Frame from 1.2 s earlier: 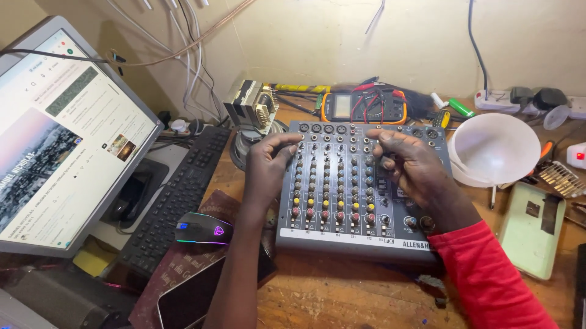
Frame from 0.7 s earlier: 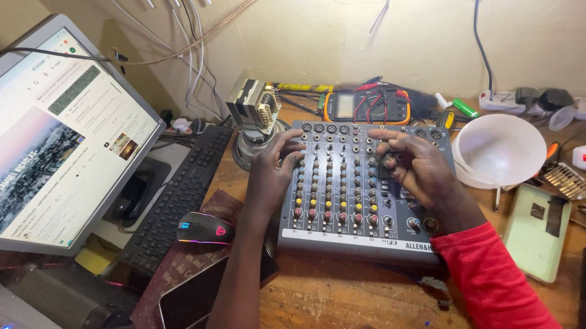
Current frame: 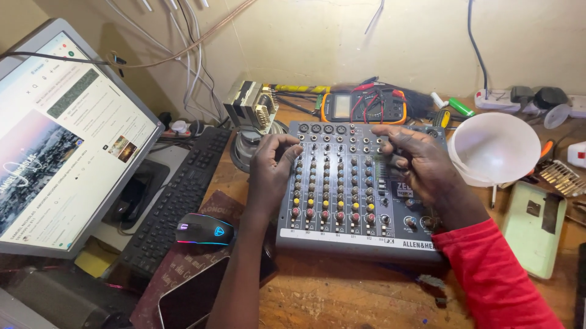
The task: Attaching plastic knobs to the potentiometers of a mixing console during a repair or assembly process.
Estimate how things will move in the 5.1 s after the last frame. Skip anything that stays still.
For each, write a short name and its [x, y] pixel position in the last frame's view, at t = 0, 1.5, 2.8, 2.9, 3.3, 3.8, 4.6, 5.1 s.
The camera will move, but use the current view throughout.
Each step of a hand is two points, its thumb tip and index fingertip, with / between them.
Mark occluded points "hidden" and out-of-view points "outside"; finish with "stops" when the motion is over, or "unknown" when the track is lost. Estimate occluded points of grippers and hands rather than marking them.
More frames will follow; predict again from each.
white plastic bowl: [494, 148] [494, 148] [525, 160] [496, 157] stops
handful of small plastic knobs: [401, 163] hidden [540, 195] hidden hidden hidden hidden hidden
left hand: [299, 145]/[298, 142] [306, 149]/[305, 145] [311, 152]/[311, 150] [310, 153]/[312, 150] [309, 151]/[311, 148] [293, 153]/[296, 148] [300, 153]/[303, 148] [301, 152]/[304, 149]
right hand: [392, 136]/[374, 130] [421, 140]/[395, 128] [507, 183]/[509, 175] [483, 192]/[484, 195] [442, 197]/[431, 219] [453, 190]/[451, 219] [448, 308]/[450, 307] [435, 304]/[442, 300]

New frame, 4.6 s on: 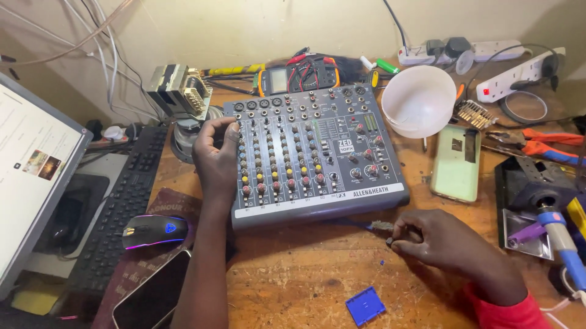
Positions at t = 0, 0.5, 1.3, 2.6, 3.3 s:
small dark knob: [390, 242] [385, 238] [408, 177] [405, 173] hidden
handful of small plastic knobs: hidden hidden [430, 166] [335, 126] [323, 136]
left hand: [233, 127]/[236, 122] [233, 126]/[237, 123] [262, 135]/[265, 124] [258, 133]/[267, 119] [287, 140]/[292, 133]
right hand: [398, 246]/[400, 245] [386, 246]/[392, 241] [415, 178]/[414, 163] [337, 124]/[322, 124] [319, 121]/[314, 132]

